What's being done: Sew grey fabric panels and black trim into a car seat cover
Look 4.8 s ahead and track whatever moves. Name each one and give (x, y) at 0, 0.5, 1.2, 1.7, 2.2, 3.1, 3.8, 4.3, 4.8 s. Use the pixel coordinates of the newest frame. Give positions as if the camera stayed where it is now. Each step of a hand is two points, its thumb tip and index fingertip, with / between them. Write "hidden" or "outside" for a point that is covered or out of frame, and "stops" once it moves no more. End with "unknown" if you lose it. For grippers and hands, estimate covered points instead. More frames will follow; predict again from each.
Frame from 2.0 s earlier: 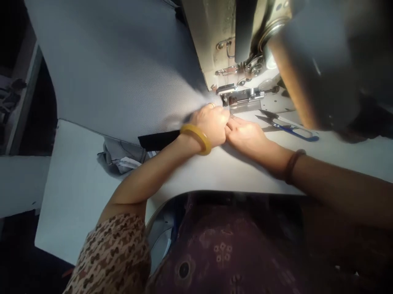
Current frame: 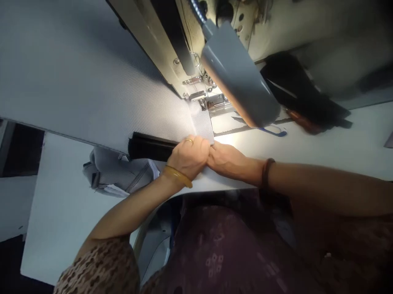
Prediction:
grey fabric car seat cover with black trim: (107, 94) (111, 110) (115, 115) (115, 102) (111, 93) (112, 88) (111, 74) (104, 83) (89, 92)
left hand: (200, 145)/(200, 152) (200, 145)/(207, 145) (202, 138)/(207, 139) (198, 127)/(203, 130) (199, 127)/(203, 131) (201, 120)/(204, 123) (125, 108)/(109, 103) (117, 126)/(124, 130) (128, 154)/(139, 158)
right hand: (207, 153)/(207, 157) (208, 152)/(207, 151) (207, 146)/(205, 144) (207, 133)/(207, 137) (211, 134)/(209, 137) (213, 125)/(213, 132) (198, 127)/(201, 120) unknown

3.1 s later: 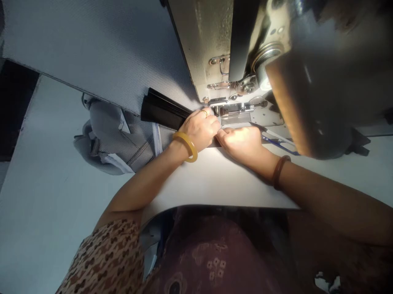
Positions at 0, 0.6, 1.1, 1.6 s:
grey fabric car seat cover with black trim: (117, 78) (118, 61) (108, 71) (88, 80)
left hand: (211, 126)/(213, 129) (129, 104)/(110, 95) (116, 122)/(123, 127) (126, 156)/(138, 161)
right hand: (224, 133)/(222, 140) (209, 133)/(211, 126) unknown

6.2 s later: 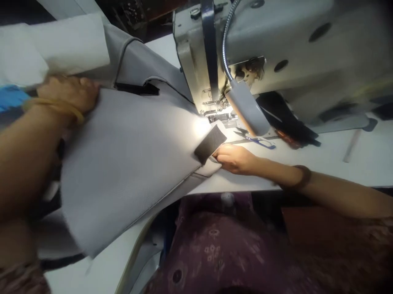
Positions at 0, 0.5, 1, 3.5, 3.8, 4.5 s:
grey fabric car seat cover with black trim: (126, 131) (140, 117) (128, 122) (142, 117) (139, 117) (150, 110)

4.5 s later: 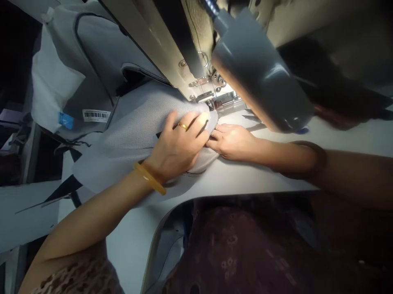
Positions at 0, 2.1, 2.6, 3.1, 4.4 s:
grey fabric car seat cover with black trim: (126, 110) (122, 113) (123, 118) (124, 113) (122, 121)
left hand: (197, 140)/(204, 134) (199, 119)/(204, 112) (209, 124)/(207, 128) (209, 124)/(207, 130) (207, 120)/(206, 125)
right hand: (215, 143)/(209, 143) (222, 142)/(211, 140) (217, 141)/(209, 139) (221, 143)/(212, 140) (217, 135)/(216, 135)

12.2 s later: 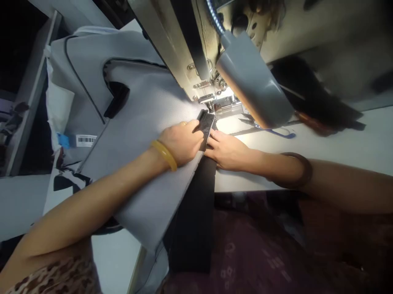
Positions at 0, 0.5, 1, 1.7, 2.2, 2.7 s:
grey fabric car seat cover with black trim: (132, 135) (131, 134) (130, 135) (125, 133) (124, 130) (125, 133)
left hand: (200, 141)/(196, 140) (205, 145)/(204, 129) (204, 135)/(208, 127) (203, 136)/(216, 127) (204, 136)/(215, 127) (205, 133)/(214, 128)
right hand: (211, 161)/(204, 151) (210, 140)/(206, 141) (215, 147)/(209, 140) (218, 141)/(212, 136) (218, 141)/(212, 136) (219, 140)/(211, 132)

